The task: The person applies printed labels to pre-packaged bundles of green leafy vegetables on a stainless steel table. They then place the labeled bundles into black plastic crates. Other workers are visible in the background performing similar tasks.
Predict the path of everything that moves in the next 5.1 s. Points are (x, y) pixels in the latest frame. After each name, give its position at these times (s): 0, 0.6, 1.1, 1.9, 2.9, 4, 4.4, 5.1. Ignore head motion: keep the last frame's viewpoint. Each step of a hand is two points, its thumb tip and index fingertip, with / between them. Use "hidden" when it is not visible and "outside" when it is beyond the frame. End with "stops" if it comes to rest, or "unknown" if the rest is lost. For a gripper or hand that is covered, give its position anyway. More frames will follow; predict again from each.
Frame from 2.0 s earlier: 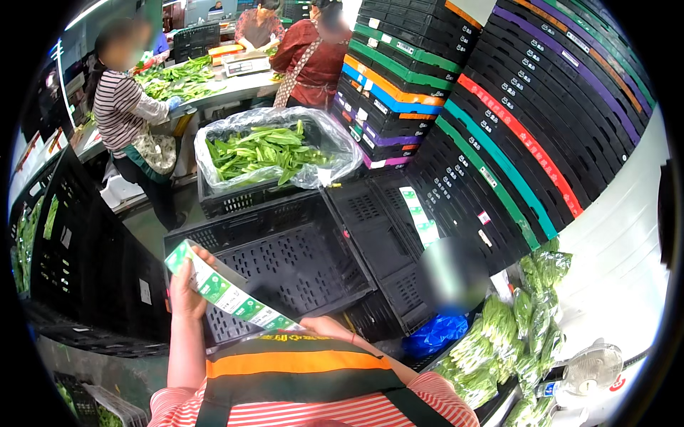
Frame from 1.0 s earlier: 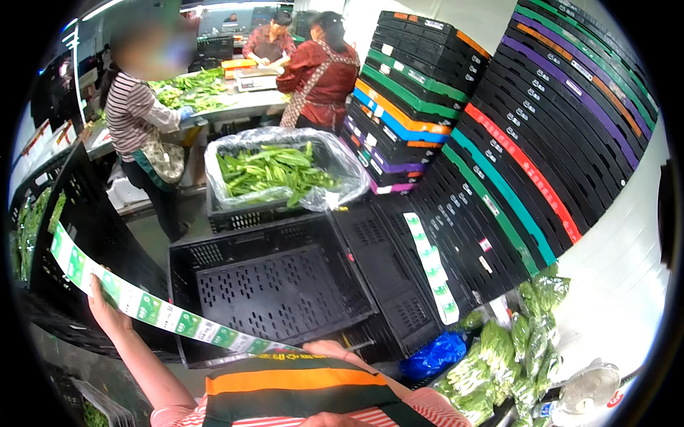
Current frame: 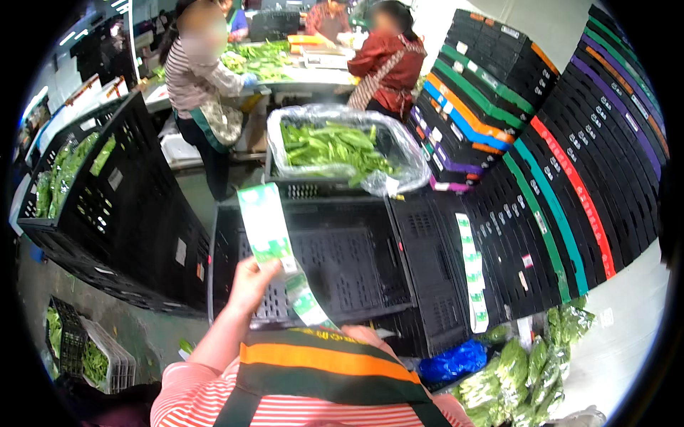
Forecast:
long strip of green and white labels: (280, 254) (317, 288) (340, 299) (330, 304) (282, 272) (282, 272) (339, 333) (412, 392)
left hand: (278, 264)/(283, 259) (315, 308)/(320, 300) (325, 319)/(334, 313) (319, 328)/(323, 326) (264, 259)/(273, 254) (267, 246)/(275, 246) (313, 344)/(320, 342) (398, 400)/(400, 399)
right hand: (344, 338)/(345, 334) (340, 338)/(340, 333) (348, 309)/(340, 305) (340, 317)/(335, 317) (317, 332)/(311, 328) (350, 386)/(351, 386) (343, 372)/(344, 369) (458, 417)/(466, 413)

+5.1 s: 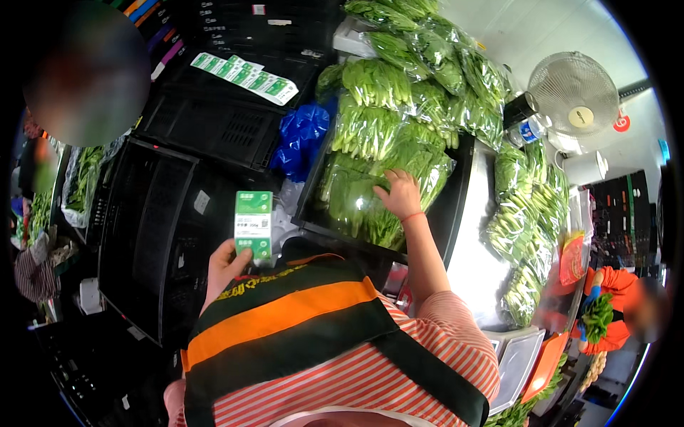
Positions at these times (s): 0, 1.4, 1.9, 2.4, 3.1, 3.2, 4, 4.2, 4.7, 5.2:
long strip of green and white labels: (253, 227) (274, 259) (279, 256) (276, 253) (266, 242) (262, 223) (263, 220) (250, 230) (276, 245) (258, 244)
bag of leafy greens: (366, 132) (366, 132) (366, 132) (366, 132) (366, 132) (366, 132) (366, 132) (366, 132) (357, 132) (350, 183)
green and white sticker label: hidden hidden hidden hidden hidden hidden hidden (401, 157) (416, 164) (416, 164)
left hand: (248, 250)/(252, 244) (272, 261)/(275, 251) (275, 261)/(279, 250) (271, 257)/(277, 247) (252, 242)/(260, 241) (246, 217)/(257, 216) (247, 214)/(258, 211) (226, 216)/(238, 211) (266, 264)/(275, 268) (249, 245)/(257, 253)
right hand: (377, 182)/(381, 170) (285, 256)/(283, 250) (294, 243)/(290, 247) (287, 241)/(284, 243) (347, 216)/(353, 213) (308, 219)/(308, 205) (310, 212)/(309, 208) (413, 163)/(417, 161) (372, 124)/(392, 126) (386, 170)/(395, 160)

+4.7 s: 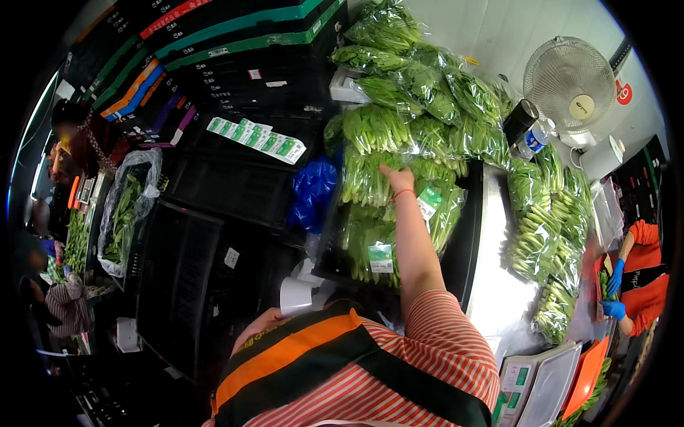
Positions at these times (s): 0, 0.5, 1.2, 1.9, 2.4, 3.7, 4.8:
long strip of green and white labels: (297, 296) (284, 295) (274, 294) (287, 265) (268, 266) (297, 301) (336, 287)
bag of leafy greens: (369, 179) (364, 232) (366, 242) stops
bag of leafy greens: hidden hidden hidden hidden hidden (403, 252) (441, 261)
left hand: (289, 313)/(298, 316) (275, 296)/(283, 303) (256, 290)/(261, 294) (272, 268)/(286, 270) (239, 257)/(252, 256) (291, 309)/(294, 316) (326, 273)/(334, 274)
right hand: (383, 169)/(404, 166) (397, 215)/(404, 204) (270, 301)/(272, 294) (285, 280)/(286, 276) (345, 190)/(344, 183) (434, 217)/(446, 212) (355, 290)/(353, 282)

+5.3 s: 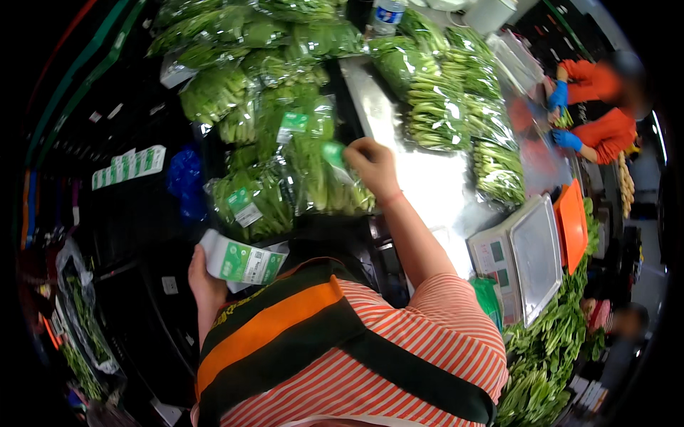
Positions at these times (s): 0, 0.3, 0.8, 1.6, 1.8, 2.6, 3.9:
long strip of green and white labels: (242, 262) (246, 261) (261, 236) (287, 227) (289, 230) (301, 208) (255, 241)
bag of leafy greens: (436, 113) (436, 113) (430, 156) (418, 209) stops
bag of leafy greens: (498, 173) (498, 173) (498, 173) (498, 173) (498, 173) (494, 177) (481, 170)
green and white sticker label: (338, 160) (336, 174) stops
green and white sticker label: hidden hidden hidden (403, 173) (429, 215) stops
left hand: (200, 248)/(213, 240) (227, 271)/(236, 265) (252, 241)/(265, 242) (232, 214)/(244, 211) (227, 212)/(242, 202) (296, 210)/(307, 209) (179, 242)/(189, 227)
right hand: (343, 167)/(343, 157) (454, 130)/(473, 137) (476, 156)/(482, 151) (425, 176)/(424, 175) (445, 151)/(462, 140) (435, 160)/(437, 146) (504, 147)/(524, 152)

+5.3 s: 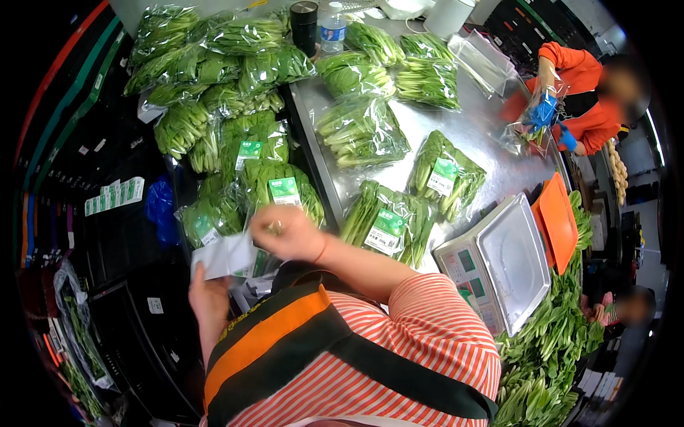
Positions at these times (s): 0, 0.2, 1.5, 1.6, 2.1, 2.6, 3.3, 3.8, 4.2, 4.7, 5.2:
long strip of green and white labels: (226, 256) (208, 272) (204, 244) (203, 244) (208, 272) (216, 276) (204, 291) (219, 287) (220, 285) (213, 284) (220, 291)
bag of leafy greens: (354, 76) (354, 76) (354, 76) (354, 76) (348, 74) (361, 105) (353, 76) (353, 76) (353, 76) (356, 76) (382, 52)
green and white sticker label: hidden (333, 116) (301, 179) (246, 237) (214, 305) (217, 305) (203, 314) (354, 114) (370, 142) stops
left hand: (197, 265)/(205, 254) (155, 288)/(162, 275) (213, 252)/(219, 245) (215, 238)/(228, 234) (221, 261)/(226, 264) (219, 265)/(224, 260) (213, 267)/(217, 256) (212, 287)/(226, 279) (224, 285)/(235, 280) (226, 261)/(236, 256) (187, 302)/(195, 292)
right hand: (263, 226)/(265, 225) (359, 131)/(358, 130) (332, 157)/(338, 163) (280, 202)/(283, 201) (343, 105)/(359, 87) (382, 85)/(383, 82) (212, 289)/(198, 281) (371, 107)/(377, 114) (384, 131)/(391, 130) (339, 94)/(348, 78) (397, 50)/(401, 42)

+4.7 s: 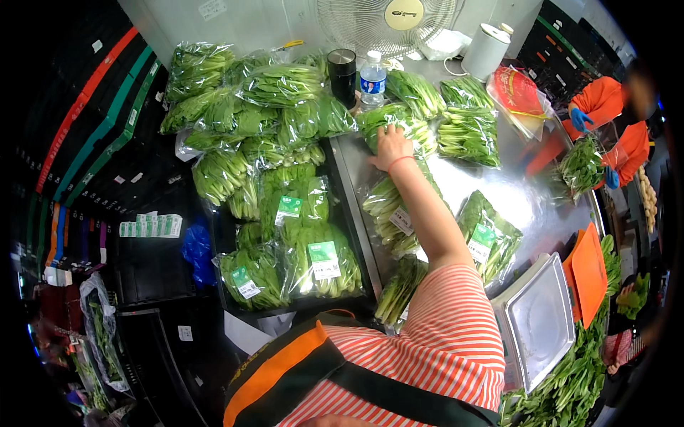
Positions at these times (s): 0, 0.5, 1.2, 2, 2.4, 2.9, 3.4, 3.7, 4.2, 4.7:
long strip of green and white labels: (248, 333) (254, 339) (234, 332) (238, 317) (240, 338) (245, 339) (246, 318) (246, 321) (235, 311) (254, 306)
bag of leafy greens: (395, 129) (421, 106) (319, 197) stops
bag of leafy greens: (467, 137) (467, 137) (467, 137) (467, 137) (467, 137) (458, 105) (372, 139) stops
green and white sticker label: hidden hidden hidden (289, 201) (319, 190) stops
green and white sticker label: hidden hidden hidden hidden hidden hidden hidden (248, 321) (382, 128) (385, 137)
left hand: (262, 314)/(272, 309) (221, 346)/(229, 336) (222, 326)/(233, 318) (200, 326)/(208, 315) (212, 341)/(227, 335) (232, 343)/(238, 336) (224, 306)/(230, 300) (222, 307)/(232, 301) (186, 319)/(199, 308) (259, 335)/(264, 323)
right hand: (379, 151)/(387, 133) (437, 109)/(441, 100) (252, 328)/(247, 324) (306, 197)/(307, 189) (489, 140)/(506, 164) (485, 116)/(484, 110) (253, 312)/(249, 305) (253, 316)/(251, 310) (388, 123)/(395, 115) (418, 120)/(419, 117)

